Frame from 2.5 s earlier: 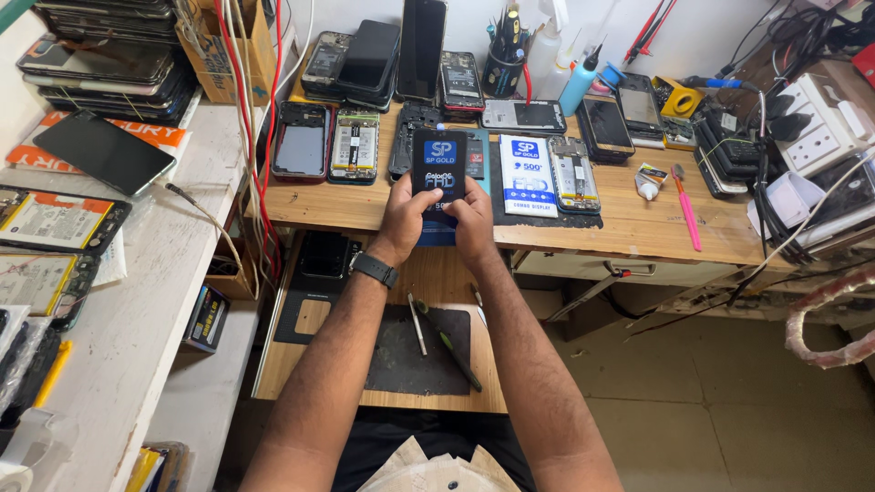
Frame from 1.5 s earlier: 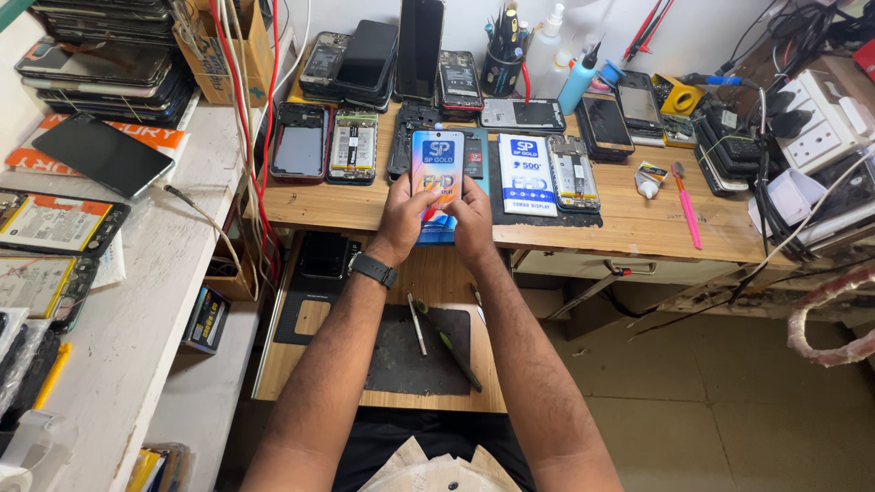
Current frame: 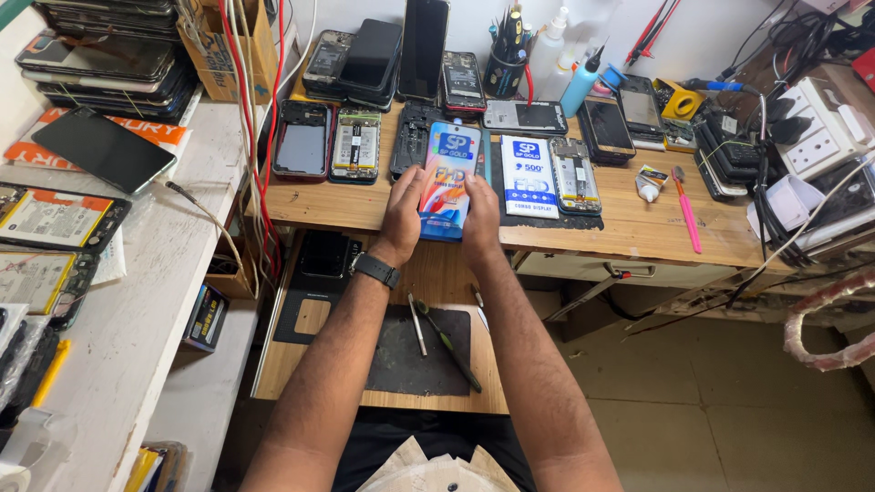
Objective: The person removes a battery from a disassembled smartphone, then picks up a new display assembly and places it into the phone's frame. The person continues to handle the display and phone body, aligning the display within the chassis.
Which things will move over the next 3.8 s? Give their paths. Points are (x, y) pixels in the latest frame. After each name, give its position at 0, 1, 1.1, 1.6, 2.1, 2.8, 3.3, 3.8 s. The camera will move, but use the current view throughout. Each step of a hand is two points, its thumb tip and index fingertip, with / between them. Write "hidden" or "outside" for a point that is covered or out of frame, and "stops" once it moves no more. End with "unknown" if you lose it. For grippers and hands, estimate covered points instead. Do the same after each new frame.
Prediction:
right hand: (471, 176)/(452, 176) (447, 209)/(445, 177) (448, 205)/(445, 176) (463, 180)/(446, 178) (453, 204)/(444, 179) (480, 157)/(445, 164) (481, 172)/(448, 168) (475, 177)/(448, 175)

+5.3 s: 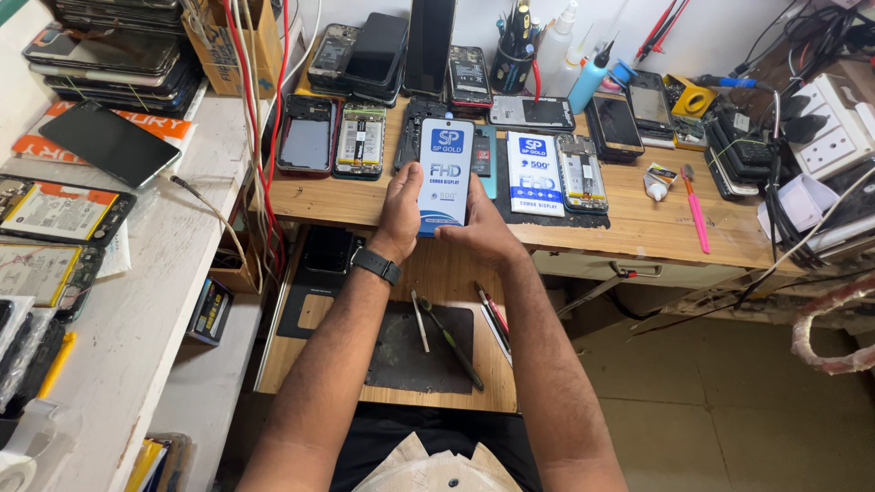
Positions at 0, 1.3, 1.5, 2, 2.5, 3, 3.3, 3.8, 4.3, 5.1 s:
left hand: (415, 163)/(444, 164) (413, 162)/(442, 162) (413, 163)/(441, 166) (416, 163)/(444, 168) (416, 164)/(443, 168) (414, 164)/(439, 170) (414, 163)/(442, 168) (413, 164)/(438, 168) (418, 166)/(441, 171) (431, 173)/(451, 173)
right hand: (439, 233)/(450, 168) (426, 232)/(447, 173) (444, 227)/(447, 170) (444, 229)/(451, 169) (456, 204)/(446, 171) (458, 210)/(446, 178) (447, 226)/(447, 175) (448, 215)/(444, 176) (451, 203)/(443, 186) (468, 186)/(455, 180)

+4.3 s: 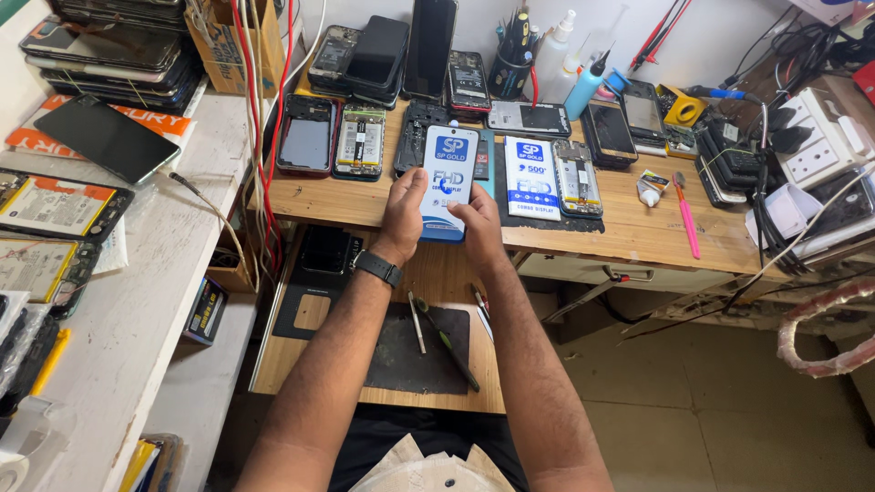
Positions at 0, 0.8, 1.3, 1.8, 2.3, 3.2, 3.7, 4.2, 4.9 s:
left hand: (421, 168)/(444, 173) (434, 175)/(454, 175) (441, 190)/(455, 174) (440, 186)/(455, 178) (441, 187)/(455, 177) (442, 190)/(453, 177) (441, 191)/(452, 177) (424, 170)/(445, 183) (429, 167)/(447, 181)
right hand: (453, 205)/(445, 188) (470, 188)/(457, 183) (474, 191)/(459, 183) (476, 192)/(459, 187) (475, 192)/(457, 186) (472, 194)/(457, 187) (472, 194)/(457, 188) (459, 221)/(455, 185) (461, 216)/(455, 184)

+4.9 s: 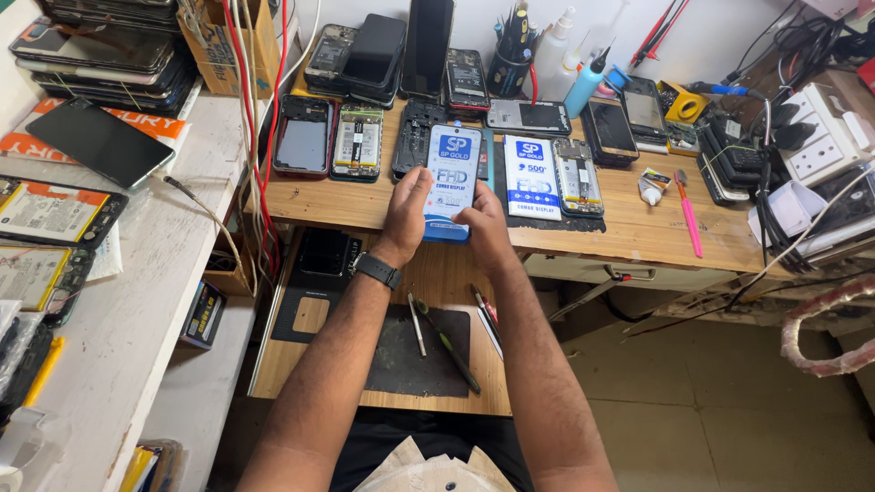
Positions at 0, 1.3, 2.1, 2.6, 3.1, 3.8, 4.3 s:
left hand: (425, 166)/(443, 180) (421, 172)/(443, 178) (422, 171)/(443, 182) (434, 179)/(446, 175) (434, 182)/(446, 174) (431, 203)/(448, 177) (433, 205)/(447, 172)
right hand: (458, 216)/(452, 183) (472, 190)/(452, 185) (458, 207)/(450, 186) (451, 179)/(444, 182) (451, 190)/(447, 184) (454, 207)/(448, 187) (458, 202)/(446, 185)

